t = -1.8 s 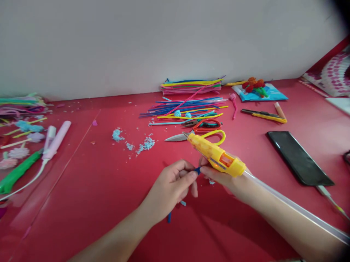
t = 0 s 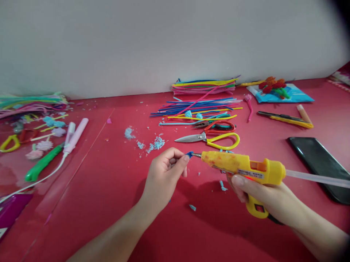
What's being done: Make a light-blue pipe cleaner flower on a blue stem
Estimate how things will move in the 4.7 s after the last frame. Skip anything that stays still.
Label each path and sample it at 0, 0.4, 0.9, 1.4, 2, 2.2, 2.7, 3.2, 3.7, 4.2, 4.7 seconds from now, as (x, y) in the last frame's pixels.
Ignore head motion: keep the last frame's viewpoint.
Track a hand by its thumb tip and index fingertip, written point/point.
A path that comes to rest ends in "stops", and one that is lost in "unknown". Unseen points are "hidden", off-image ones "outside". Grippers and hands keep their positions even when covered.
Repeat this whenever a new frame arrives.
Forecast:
yellow hot glue gun: (246, 170) (247, 170) (246, 168) (227, 167) (236, 152) (237, 151) (194, 198) (204, 199) stops
dark blue pipe cleaner stem: (188, 155) (187, 155) (188, 154) (166, 193) (186, 197) (189, 200) (175, 180) (184, 200) (187, 175) (204, 173) (210, 176)
small light-blue pipe cleaner petal: (192, 207) (192, 207) (192, 207) (192, 207) (192, 207) (197, 206) (196, 158) (205, 160) (214, 162) (223, 164) (223, 175)
left hand: (188, 155)/(186, 166) (188, 156)/(186, 167) (188, 156)/(186, 166) (181, 149)/(181, 155) (190, 211)/(192, 201) (191, 208)/(191, 207) (196, 159)/(178, 156) (210, 180)/(192, 174) (206, 176)/(193, 172) (208, 172)/(209, 185) (213, 178)/(212, 195)
right hand: (231, 177)/(245, 197) (231, 177)/(240, 195) (230, 178)/(242, 197) (222, 185)/(221, 173) (233, 167)/(230, 159) (234, 165)/(231, 157) (214, 205)/(199, 190) (218, 183)/(210, 184) (212, 181)/(211, 184) (227, 166)/(219, 161) (228, 171)/(226, 174)

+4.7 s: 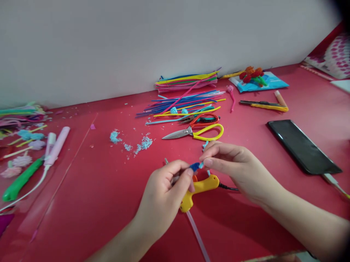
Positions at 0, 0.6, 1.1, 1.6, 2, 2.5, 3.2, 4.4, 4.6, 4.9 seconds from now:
dark blue pipe cleaner stem: (191, 168) (192, 167) (191, 168) (182, 177) (183, 182) (177, 183) (164, 199) (138, 193) stops
small light-blue pipe cleaner petal: (201, 165) (199, 164) (199, 166) (199, 169) (200, 173) (198, 172) (186, 159) (164, 152) (161, 152) (156, 146)
left hand: (194, 170)/(194, 186) (194, 169)/(199, 176) (199, 170)/(199, 177) (189, 175)/(193, 176) (193, 179)/(198, 180) (194, 175)/(196, 184) (184, 163)/(187, 168) (161, 156)/(165, 165) (160, 154)/(163, 163) (155, 151)/(159, 159)
right hand: (205, 161)/(205, 164) (202, 161)/(203, 165) (202, 165)/(201, 169) (205, 170)/(203, 167) (206, 173)/(206, 176) (205, 170)/(208, 174) (201, 167)/(197, 168) (199, 169)/(192, 173) (199, 168)/(193, 173) (205, 160)/(201, 160)

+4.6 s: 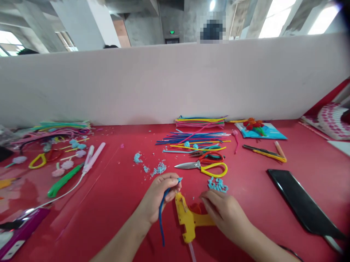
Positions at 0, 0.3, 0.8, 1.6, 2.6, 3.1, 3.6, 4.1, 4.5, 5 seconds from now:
yellow hot glue gun: (188, 218) (188, 218) (188, 218) (211, 179) (222, 189) (221, 189) (220, 191) (220, 192) stops
dark blue pipe cleaner stem: (161, 207) (161, 209) (166, 212) (178, 201) (194, 205) stops
small light-blue pipe cleaner petal: (180, 179) (178, 174) (182, 179) (185, 169) (209, 201) (209, 202) (209, 203) (208, 203) stops
left hand: (179, 181)/(181, 188) (176, 178)/(178, 184) (181, 180)/(183, 186) (184, 174)/(187, 177) (208, 204)/(209, 211) (207, 203)/(207, 215) (207, 205)/(209, 213) (206, 205)/(208, 215) (204, 206)/(205, 215) (203, 206)/(205, 215)
right hand: (206, 199)/(201, 203) (212, 193)/(208, 192) (205, 210)/(202, 206) (218, 195)/(212, 182) (212, 200)/(212, 200) (213, 201)/(214, 205) (214, 201)/(216, 206) (212, 203)/(215, 205) stops

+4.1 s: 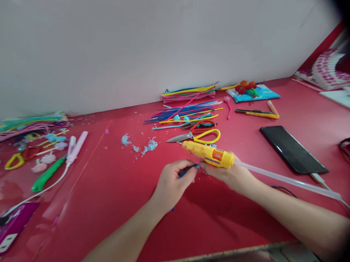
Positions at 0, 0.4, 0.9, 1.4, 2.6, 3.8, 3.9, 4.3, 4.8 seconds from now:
yellow hot glue gun: (209, 154) (208, 155) (207, 156) (207, 157) (182, 175) (182, 182) stops
dark blue pipe cleaner stem: (183, 172) (183, 173) (183, 172) (183, 173) (167, 162) (161, 158) stops
small light-blue pipe cleaner petal: (198, 167) (197, 167) (196, 167) (196, 167) (179, 152) (171, 149) stops
red pipe cleaner flowers with green stem: (250, 92) (250, 92) (250, 92) (250, 92) (250, 92) (250, 92) (251, 90) (259, 74) (252, 90)
left hand: (196, 168)/(199, 177) (194, 170)/(196, 178) (194, 171)/(197, 178) (193, 171)/(196, 180) (176, 155)/(178, 159) (168, 154)/(171, 155) stops
right hand: (202, 166)/(205, 167) (201, 166)/(206, 166) (201, 166)/(204, 166) (202, 167)/(204, 167) (193, 182)/(188, 173) (252, 85)/(253, 88) unknown

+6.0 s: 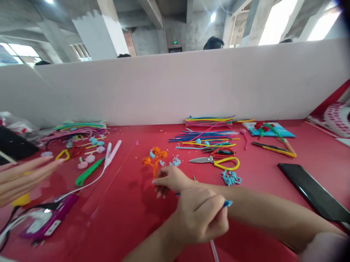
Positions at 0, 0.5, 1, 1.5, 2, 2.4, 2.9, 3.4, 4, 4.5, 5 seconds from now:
yellow hot glue gun: (209, 201) (209, 201) (203, 202) (235, 152) (239, 171) (245, 178) (242, 180) stops
dark blue pipe cleaner stem: (194, 181) (191, 186) (188, 193) (195, 187) (194, 191) (193, 195) (192, 198) (193, 194) stops
small light-blue pipe cleaner petal: (203, 166) (201, 163) (199, 160) (202, 157) (199, 163) (204, 164) stops
orange pipe cleaner flower sprig: (155, 161) (135, 172) (135, 172) hidden hidden hidden hidden hidden hidden hidden hidden
right hand: (152, 182)/(160, 183) (172, 168)/(171, 169) (223, 212)/(209, 202) (245, 172)/(233, 158) (235, 188)/(228, 180) (235, 186)/(231, 187) (234, 187)/(236, 198) (233, 186)/(239, 200) (232, 186)/(240, 199) (232, 186)/(240, 199) (232, 185)/(238, 196)

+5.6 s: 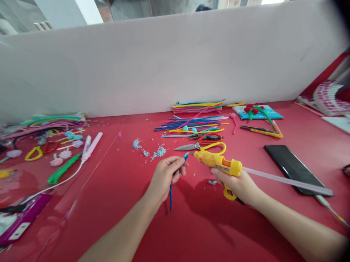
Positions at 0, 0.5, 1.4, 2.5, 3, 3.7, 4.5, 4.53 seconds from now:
yellow hot glue gun: (219, 163) (186, 189) (191, 194) stops
dark blue pipe cleaner stem: (171, 185) (166, 178) (177, 190) (186, 171) stops
small light-blue pipe cleaner petal: (187, 154) (178, 146) (192, 158) (198, 167) stops
left hand: (184, 159)/(188, 166) (175, 152)/(180, 152) (190, 163)/(190, 167) (197, 169)/(198, 176) (200, 173)/(202, 173) (199, 173)/(201, 174) stops
right hand: (212, 170)/(217, 177) (199, 199)/(190, 186) (212, 165)/(210, 167) (206, 169)/(207, 167) (206, 170)/(208, 168) (204, 171)/(205, 173) stops

